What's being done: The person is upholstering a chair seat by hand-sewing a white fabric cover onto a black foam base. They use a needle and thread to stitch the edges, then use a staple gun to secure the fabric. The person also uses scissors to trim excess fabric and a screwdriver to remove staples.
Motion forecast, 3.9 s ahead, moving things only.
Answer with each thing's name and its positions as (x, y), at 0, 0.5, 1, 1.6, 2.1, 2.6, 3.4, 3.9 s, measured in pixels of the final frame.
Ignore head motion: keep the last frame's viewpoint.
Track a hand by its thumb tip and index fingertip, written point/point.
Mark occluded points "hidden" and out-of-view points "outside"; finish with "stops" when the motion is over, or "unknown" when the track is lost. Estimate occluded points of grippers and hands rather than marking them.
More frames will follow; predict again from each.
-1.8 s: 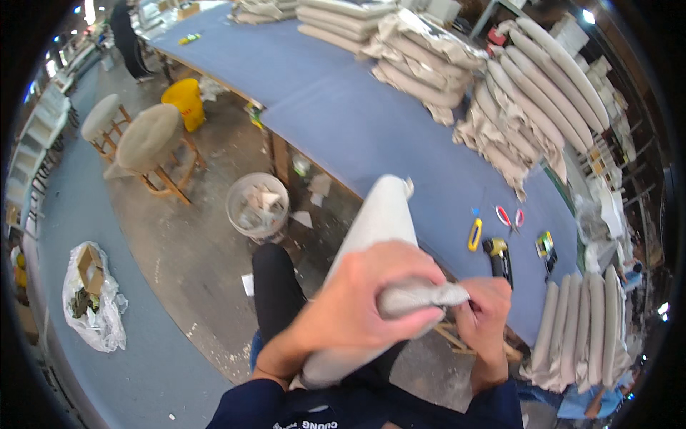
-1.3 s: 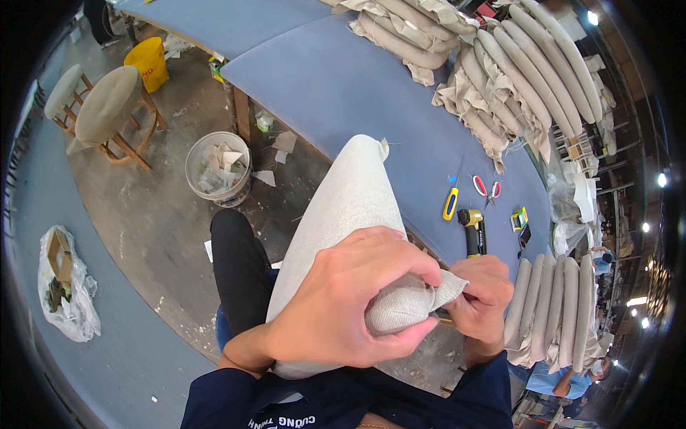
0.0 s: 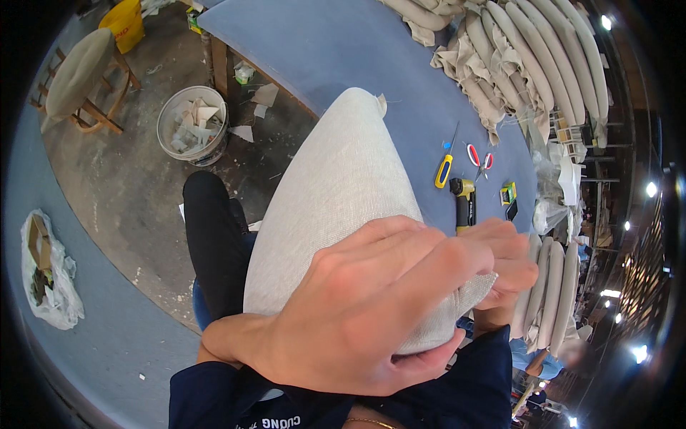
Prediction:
fabric-covered chair seat: (343, 225) (341, 225) (343, 221) (342, 226) (337, 227) (338, 226) (336, 223) (281, 234)
long thin needle: hidden hidden hidden hidden hidden hidden (433, 136) (450, 140)
left hand: (447, 323)/(477, 270) (449, 320)/(485, 265) (446, 323)/(479, 273) (452, 321)/(482, 277) (450, 322)/(475, 281) (439, 335)/(456, 296) (327, 318)/(283, 270) (264, 308)/(204, 275)
right hand: (447, 277)/(460, 272) (451, 301)/(464, 287) (446, 299)/(464, 279) (449, 300)/(468, 287) (449, 299)/(468, 278) (460, 273)/(472, 274) (437, 151)/(435, 158) (343, 103)/(307, 87)

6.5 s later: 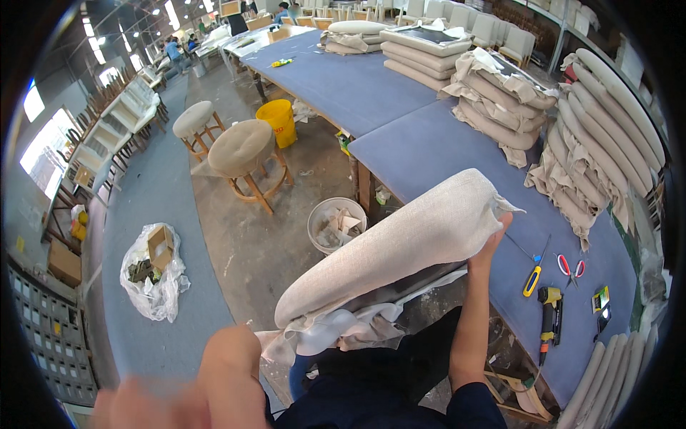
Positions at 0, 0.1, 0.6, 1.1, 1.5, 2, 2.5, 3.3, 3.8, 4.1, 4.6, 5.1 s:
fabric-covered chair seat: (391, 263) (394, 262) (413, 265) (401, 245) (390, 253) (394, 254) (410, 241) (446, 228) (395, 244) (395, 245) (410, 252) (437, 255)
yellow and black staple gun: (550, 313) (550, 313) (550, 313) (550, 313) (550, 313) (550, 313) (550, 313) (550, 313) (550, 313) (551, 310) (568, 300) (542, 290)
right hand: (478, 208)/(474, 197) (478, 209)/(473, 198) (532, 223)/(512, 213) (496, 191)/(486, 185) (500, 189)/(483, 189) (503, 201)/(491, 198) (462, 211)/(474, 214) (453, 198)/(458, 189) (551, 284)/(562, 276) (554, 311)/(563, 309) (561, 305)/(569, 298) (517, 295)/(529, 283)

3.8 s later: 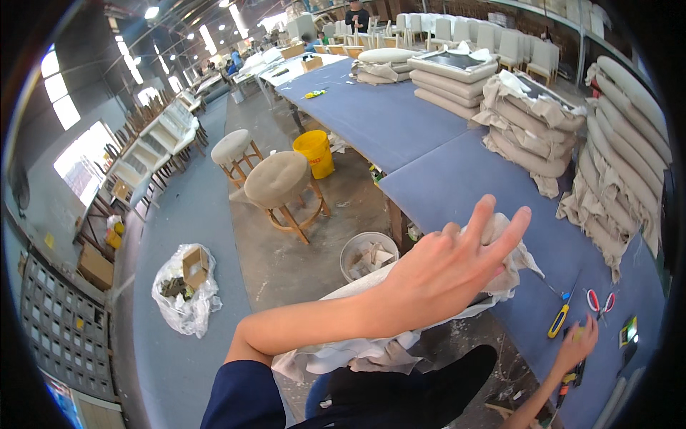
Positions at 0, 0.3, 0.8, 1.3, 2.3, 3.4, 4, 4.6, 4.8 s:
fabric-covered chair seat: (402, 300) (404, 300) (416, 309) (440, 316) (420, 318) (416, 305) (428, 315) (417, 307) (418, 296)
yellow and black staple gun: (576, 363) (578, 350) (595, 340) (561, 343) (513, 322) (510, 318) (468, 341) (445, 369) (425, 361)
left hand: (490, 268)/(520, 209) (493, 270)/(524, 211) (490, 266)/(520, 202) (491, 261)/(524, 201) (469, 273)/(511, 205) (456, 262)/(479, 209) (426, 277)/(490, 226) (442, 236)/(455, 231) (433, 236)/(441, 229)
right hand: (578, 326)/(589, 317) (580, 351)/(591, 348) (588, 346)/(597, 337) (532, 347)/(546, 335) (487, 330)/(501, 310) (462, 315)/(477, 300) (447, 343)/(465, 317) (417, 369)/(432, 352) (406, 359)/(423, 337)

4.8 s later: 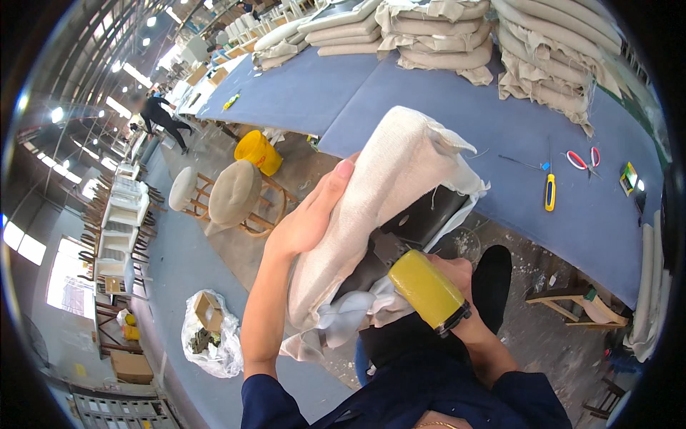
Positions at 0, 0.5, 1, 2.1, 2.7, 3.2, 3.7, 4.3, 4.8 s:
fabric-covered chair seat: (375, 225) (368, 217) (365, 221) (359, 227) (369, 229) (355, 239) (342, 255) (349, 244) (343, 245)
yellow and black staple gun: (422, 285) (443, 248) (413, 277) (412, 282) (397, 287) (393, 304) (399, 312) (396, 301) (374, 310)
left hand: (350, 161)/(367, 153) (354, 206)/(353, 148) (349, 233)/(360, 163) (349, 237)/(334, 179) (340, 248)/(341, 187) (338, 269)/(337, 197) (329, 250)/(334, 206) (339, 263)/(332, 211) (335, 274)/(324, 210)
right hand: (402, 293)/(408, 263) (409, 262)/(413, 241) (395, 296)/(402, 250) (393, 286)/(395, 276) (383, 309)/(387, 265) (382, 306)/(383, 278) (387, 305)/(391, 299) (379, 300)/(384, 290) (377, 309)/(376, 289)

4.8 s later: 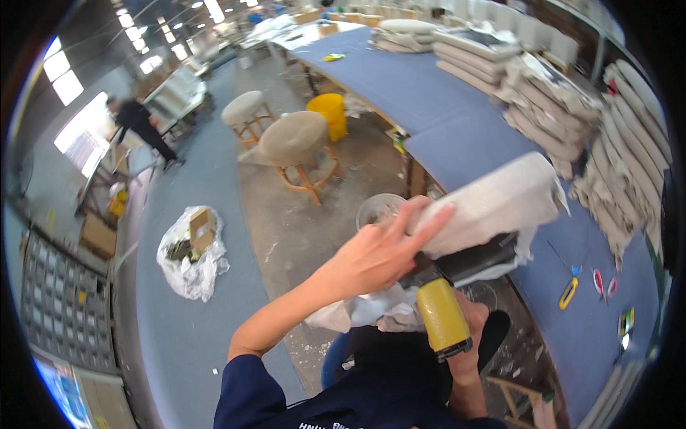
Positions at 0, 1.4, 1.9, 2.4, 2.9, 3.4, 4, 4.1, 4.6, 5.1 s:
fabric-covered chair seat: (439, 241) (537, 320) (535, 331) (514, 329) (470, 317) (473, 321) (482, 324) (491, 318) (440, 296) (426, 280)
yellow and black staple gun: (441, 311) (588, 317) stops
yellow-handled screwdriver: (572, 285) (574, 279) (564, 301) (638, 342) (611, 361) (595, 365) hidden hidden (567, 298) (568, 279)
left hand: (408, 262)/(450, 204) (523, 298)/(523, 224) (552, 256)/(534, 251) (549, 231)/(539, 273) (564, 230)/(552, 290) (585, 247)/(557, 310) (539, 234)/(532, 278) (532, 260)/(525, 282) (485, 247)/(487, 224) (391, 255)/(375, 227)
right hand: (432, 312)/(439, 294) (552, 281)/(561, 274) (550, 306)/(555, 298) (627, 309)/(620, 304) unknown

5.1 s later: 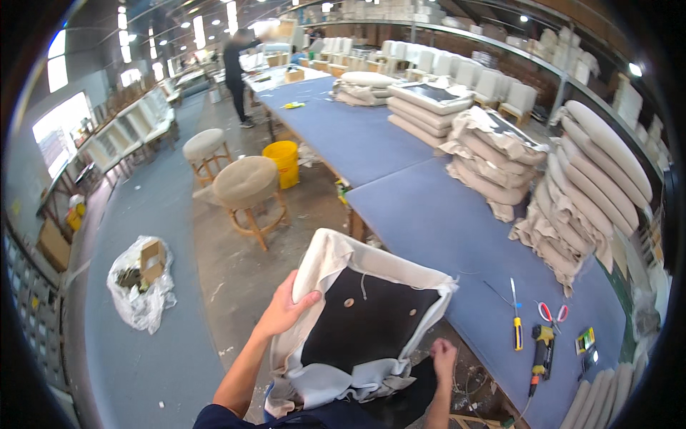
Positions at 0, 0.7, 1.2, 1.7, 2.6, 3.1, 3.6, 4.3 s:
fabric-covered chair seat: (359, 322) (360, 309) (307, 333) (339, 322) (387, 265) (437, 270) (417, 270) (427, 259)
red and white scissors: (553, 317) (553, 317) (553, 317) (553, 317) (553, 317) (553, 317) (553, 317) (575, 278)
left hand: (324, 297)/(311, 271) (278, 304)/(269, 284) (270, 374)/(267, 357) (285, 349)/(281, 337) (362, 325)/(358, 321) (396, 320)/(397, 318) (392, 322)/(388, 319) (415, 299)/(408, 298)
right hand: (438, 341)/(434, 343) (481, 296)/(476, 298) (379, 301)/(395, 283) (460, 336)/(444, 331) (516, 241)/(510, 232) (430, 372)/(430, 371) (527, 311)/(534, 300) (578, 271)/(577, 273)

